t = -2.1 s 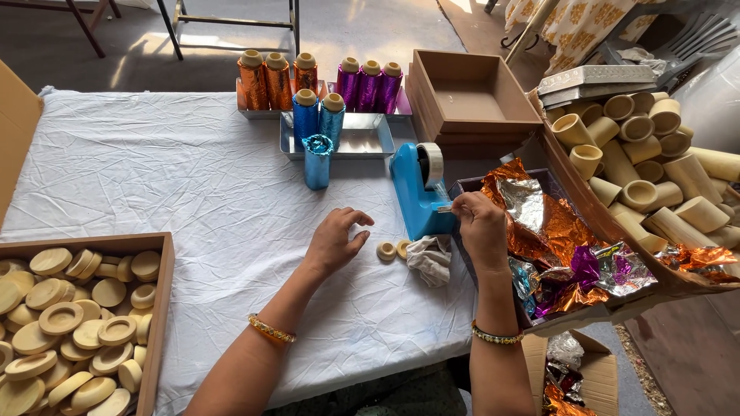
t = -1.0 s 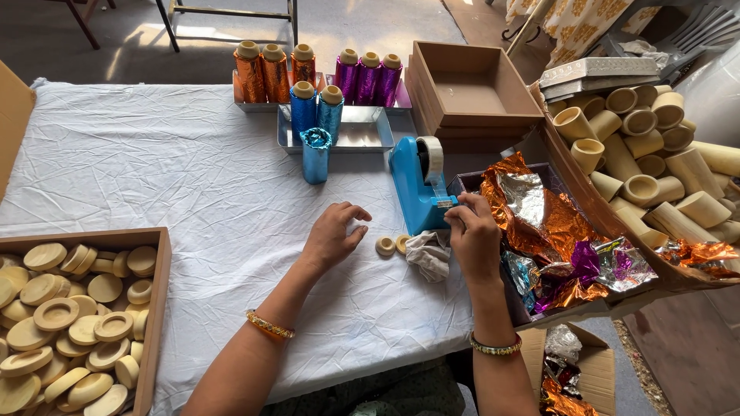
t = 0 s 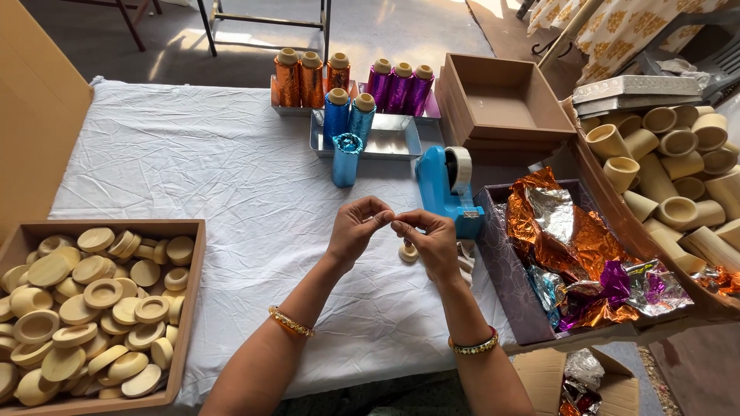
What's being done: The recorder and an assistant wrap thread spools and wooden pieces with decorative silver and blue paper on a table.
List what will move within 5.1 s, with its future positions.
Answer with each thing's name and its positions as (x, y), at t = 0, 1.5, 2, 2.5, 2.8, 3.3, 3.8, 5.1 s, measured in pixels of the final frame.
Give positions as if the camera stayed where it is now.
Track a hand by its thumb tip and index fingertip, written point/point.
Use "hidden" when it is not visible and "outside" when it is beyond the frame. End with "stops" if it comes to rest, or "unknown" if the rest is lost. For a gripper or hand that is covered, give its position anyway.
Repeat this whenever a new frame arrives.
left hand: (393, 216)/(391, 219) (356, 186)/(356, 184) (366, 165)/(332, 140) (370, 183)/(343, 153) (350, 172)/(346, 152) (357, 177)/(352, 160) (355, 171)/(334, 150) (332, 144)/(308, 124)
right hand: (395, 224)/(394, 221) (378, 192)/(374, 194) (370, 192)/(368, 195) (373, 188)/(367, 188) (412, 187)/(411, 189) (468, 212)/(472, 209) (464, 226)/(470, 211) (380, 179)/(376, 171)

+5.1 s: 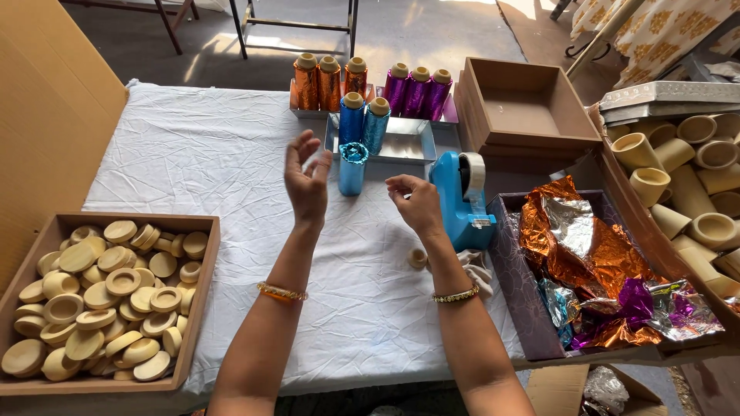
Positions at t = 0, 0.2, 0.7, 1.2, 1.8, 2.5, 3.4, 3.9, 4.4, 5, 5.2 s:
crumpled white cloth: (474, 273) (474, 273) (474, 273) (474, 273) (474, 273) hidden hidden (446, 276) (342, 230) (347, 232) (339, 235)
small wooden ring cap: (417, 258) (417, 258) (417, 258) (417, 258) (417, 258) (417, 258) (417, 258) (370, 233) hidden hidden hidden
left hand: (339, 156)/(317, 136) (202, 198)/(224, 203) (167, 262)/(175, 244) (186, 263)/(193, 243) (275, 260)/(282, 247) (165, 262)/(140, 228) (355, 244)/(352, 228) (391, 235)/(395, 229) (332, 208)/(356, 201) (332, 205)/(363, 196) (317, 201)/(351, 199)
right hand: (390, 190)/(387, 182) (387, 187)/(382, 187) (386, 196)/(372, 192) (398, 196)/(390, 189) (424, 265)/(411, 238) (404, 259)/(401, 231) (406, 231)/(407, 214) (440, 282)/(440, 268) (350, 232)/(342, 224) (354, 233)/(346, 218) (339, 246)/(327, 235)

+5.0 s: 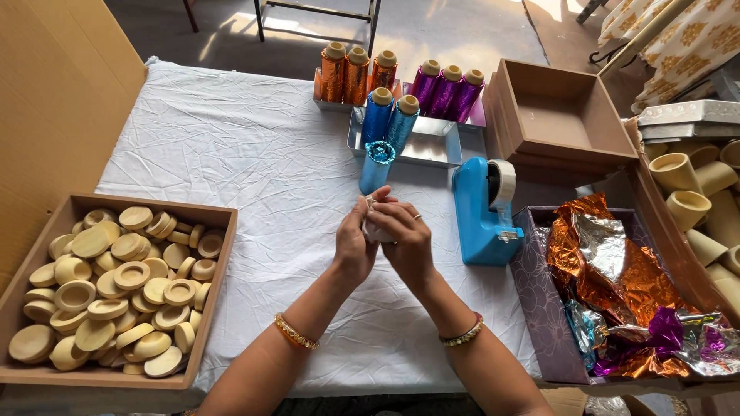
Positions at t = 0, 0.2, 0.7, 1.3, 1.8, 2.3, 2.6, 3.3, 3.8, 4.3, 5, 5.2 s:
crumpled white cloth: (375, 225) (367, 227) (389, 222) (411, 208) (408, 209) (375, 214) (363, 221) (382, 232) (362, 221) (375, 227) (382, 231) (382, 229)
left hand: (355, 196)/(387, 190) (341, 191)/(375, 191) (370, 199)/(378, 181) (374, 246)/(370, 227) (387, 240)/(383, 228) (355, 198)/(359, 191) (357, 196)/(347, 174) (375, 209)/(363, 170) (324, 187)/(351, 176) (325, 179)/(346, 174) (335, 112)/(341, 100) (330, 55)/(333, 38)
right hand: (376, 227)/(370, 210) (360, 238)/(350, 227) (382, 225)/(375, 211) (408, 212)/(403, 197) (409, 213)/(401, 198) (370, 228)/(362, 213) (363, 237)/(358, 224) (366, 230)/(367, 218) (353, 234)/(343, 219) (381, 238)/(366, 206) (362, 232)/(365, 210) (361, 240)/(359, 217)

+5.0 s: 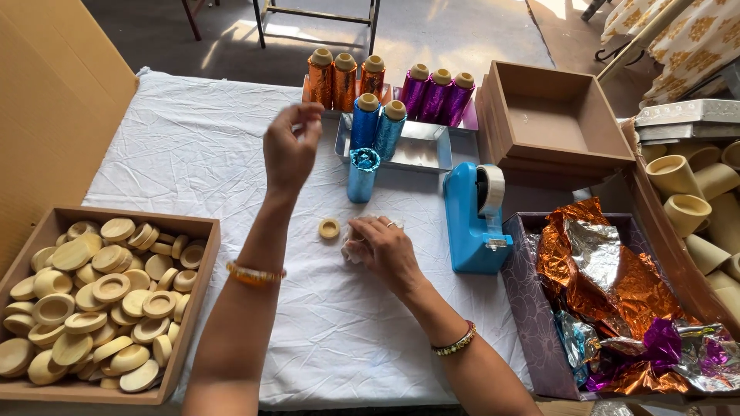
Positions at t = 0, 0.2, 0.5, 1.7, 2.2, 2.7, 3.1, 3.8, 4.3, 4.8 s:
crumpled white cloth: (362, 245) (364, 242) (366, 243) (366, 244) (385, 256) stops
left hand: (316, 123)/(322, 111) (314, 65)/(316, 47) (329, 56)/(332, 44) (294, 70)/(294, 58) (346, 247)/(350, 217) (343, 233)/(344, 228) (345, 209)/(339, 209) (352, 193)/(346, 198) (350, 190)/(347, 185) (379, 186)/(371, 167)
right hand: (346, 244)/(350, 221) (347, 252)/(345, 228) (345, 251)/(344, 228) (343, 249)/(346, 236) (385, 221)/(381, 217) (400, 218)/(394, 210) (396, 230)/(381, 222) (393, 231)/(377, 227) (395, 232)/(378, 226) (388, 231)/(379, 224)

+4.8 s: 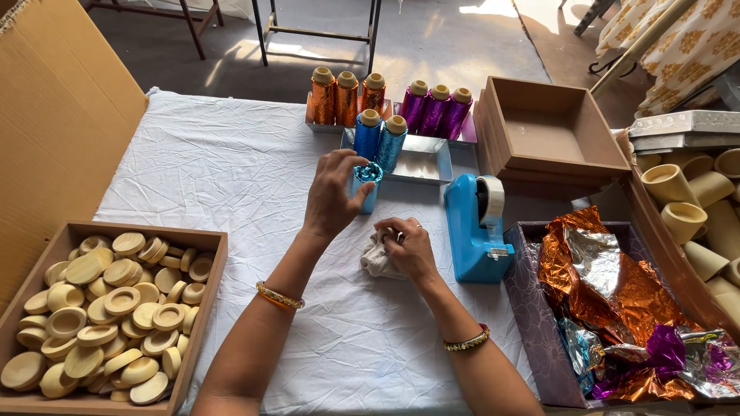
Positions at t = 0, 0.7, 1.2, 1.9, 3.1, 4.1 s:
small wooden ring cap: hidden (353, 160) (372, 171) (377, 173) hidden hidden
small wooden ring cap: (391, 236) (390, 235) (390, 235) (390, 235) (391, 235) (373, 167)
left hand: (375, 191)/(367, 172) (356, 168)/(350, 147) (374, 172)/(378, 163) (371, 172)/(376, 170) (379, 182)/(385, 162) (375, 192)/(352, 161)
right hand: (385, 234)/(377, 228) (380, 240)/(379, 228) (382, 240)/(379, 228) (380, 242)/(380, 228) (380, 242)/(380, 228) (372, 173)/(374, 144)

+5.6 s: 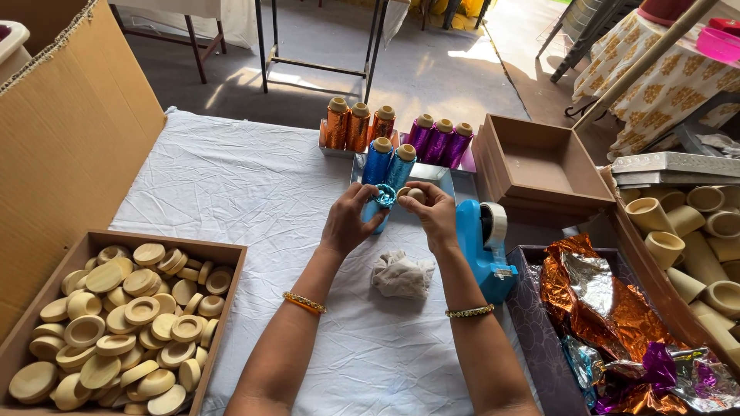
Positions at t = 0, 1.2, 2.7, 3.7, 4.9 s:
small wooden ring cap: (415, 196) hidden (401, 173) (393, 189) (386, 192)
left hand: (386, 211)/(377, 193) (390, 209)/(364, 184) (394, 212)/(379, 179) (398, 216)/(381, 182) (374, 197)/(383, 186)
right hand: (400, 199)/(406, 185) (386, 190)/(386, 183) (390, 178)/(390, 152) (380, 197)/(385, 178) (383, 191)/(382, 180)

